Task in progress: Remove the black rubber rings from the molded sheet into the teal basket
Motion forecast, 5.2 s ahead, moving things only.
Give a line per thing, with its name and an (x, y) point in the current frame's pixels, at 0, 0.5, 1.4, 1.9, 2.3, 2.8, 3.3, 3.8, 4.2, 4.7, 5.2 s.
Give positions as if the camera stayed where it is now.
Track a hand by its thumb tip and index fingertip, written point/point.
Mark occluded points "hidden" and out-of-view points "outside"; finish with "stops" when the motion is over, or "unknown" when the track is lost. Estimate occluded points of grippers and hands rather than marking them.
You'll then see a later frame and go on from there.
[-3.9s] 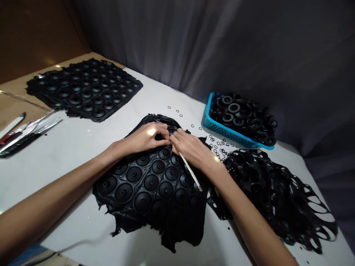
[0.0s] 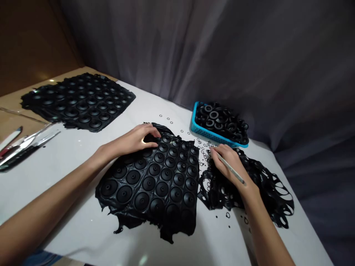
white-handled trimming tool: (229, 166) (215, 165) (176, 151) (175, 151) (172, 153) (173, 160) (172, 161) (174, 163) (173, 165) (179, 156) (180, 156)
left hand: (159, 146)/(159, 140) (152, 142)/(151, 141) (155, 141)/(155, 141) (156, 140)/(155, 142) stops
right hand: (211, 149)/(211, 155) (187, 147)/(190, 152) (157, 144)/(160, 146) (158, 143)/(161, 146) (158, 142)/(159, 147) (157, 143)/(158, 144) (158, 142)/(157, 146) (161, 141)/(159, 146) (162, 141)/(161, 146) (161, 142)/(162, 145) (164, 140)/(160, 131)

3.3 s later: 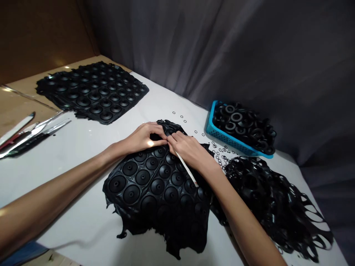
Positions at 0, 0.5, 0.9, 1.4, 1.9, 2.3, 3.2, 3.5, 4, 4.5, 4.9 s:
white-handled trimming tool: (184, 164) (185, 166) (184, 169) (193, 160) (193, 160) (181, 166) (195, 152) (195, 152) (195, 152) (190, 160) (188, 164)
right hand: (170, 142)/(169, 145) (173, 141)/(170, 146) (175, 140)/(172, 146) (174, 143)/(174, 146) (177, 140)/(174, 130) (183, 147)/(173, 143) (175, 145)/(174, 145) (175, 145)/(173, 145) (175, 145)/(173, 145) (173, 145)/(172, 148) (174, 143)/(170, 143)

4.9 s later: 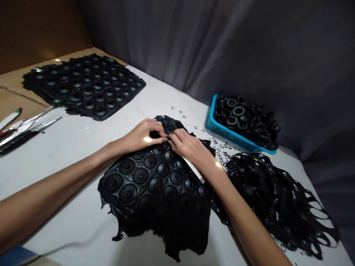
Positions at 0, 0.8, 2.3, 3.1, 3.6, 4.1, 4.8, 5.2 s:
white-handled trimming tool: (187, 162) (188, 162) (195, 143) (190, 157) (189, 158) (184, 160) (181, 175) (187, 171)
left hand: (168, 138)/(164, 140) (170, 137)/(165, 140) (158, 135)/(163, 133) (165, 134)/(162, 136) (165, 135)/(162, 137) (165, 134)/(162, 136) (168, 139)/(167, 138) (168, 139)/(168, 138)
right hand: (173, 140)/(169, 140) (173, 137)/(170, 140) (177, 126)/(173, 125) (173, 142)/(173, 138) (171, 144)/(169, 139) (170, 142)/(168, 143) (170, 139)/(169, 143) (179, 136)/(175, 144)

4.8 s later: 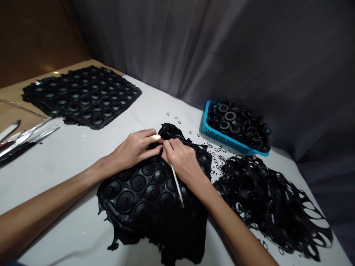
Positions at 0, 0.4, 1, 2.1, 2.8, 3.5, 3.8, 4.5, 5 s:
white-handled trimming tool: (176, 180) (182, 176) hidden (193, 166) (193, 166) (191, 171) (191, 171) (192, 177) (189, 178)
left hand: (162, 145)/(162, 144) (162, 146)/(163, 144) (157, 131)/(163, 127) (165, 137)/(168, 134) (166, 140)/(169, 138) (167, 141)/(170, 138) (167, 142)/(170, 139) (168, 142)/(170, 141) (170, 145)/(173, 142)
right hand: (165, 145)/(164, 149) (173, 142)/(170, 150) (224, 152)/(225, 159) (176, 143)/(175, 143) (173, 146)/(172, 141) (171, 149)/(168, 146) (171, 149)/(167, 148) (170, 150)/(167, 149) (170, 147)/(172, 146)

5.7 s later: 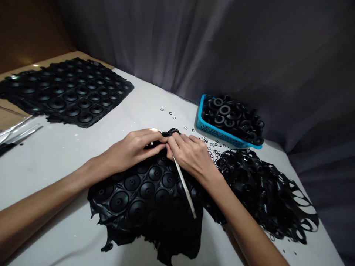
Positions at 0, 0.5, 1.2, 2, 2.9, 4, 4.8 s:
white-handled trimming tool: (183, 182) (185, 186) (224, 151) (213, 174) (193, 177) (190, 180) (186, 182)
left hand: (165, 146)/(168, 145) (166, 150)/(172, 147) (169, 149)/(170, 134) (165, 146)/(169, 143) (167, 143)/(163, 145) stops
right hand: (169, 141)/(172, 147) (172, 147)/(171, 155) (213, 141)/(213, 152) (193, 146)/(191, 147) (172, 157)/(169, 152) (172, 155)/(166, 154) (171, 154)/(164, 152)

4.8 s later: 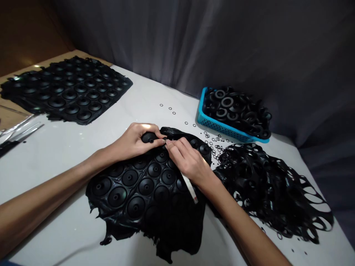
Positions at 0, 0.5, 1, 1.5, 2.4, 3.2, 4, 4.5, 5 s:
white-handled trimming tool: (185, 177) (185, 176) (184, 181) (186, 181) (191, 181) (207, 156) (208, 155) (209, 157) (216, 159)
left hand: (166, 140)/(162, 141) (166, 141)/(164, 142) (166, 144)/(165, 145) (166, 146)/(164, 146) (164, 148)/(165, 147) (167, 130)/(163, 131) (174, 137)/(174, 135) (176, 139)/(177, 138) (180, 135)/(178, 135)
right hand: (169, 150)/(163, 148) (169, 149)/(164, 149) (168, 144)/(170, 148) (171, 145)/(172, 151) (181, 139)/(177, 149) (198, 135)/(192, 133) (199, 135)/(194, 132) (200, 134)/(195, 132) (191, 134)/(191, 134)

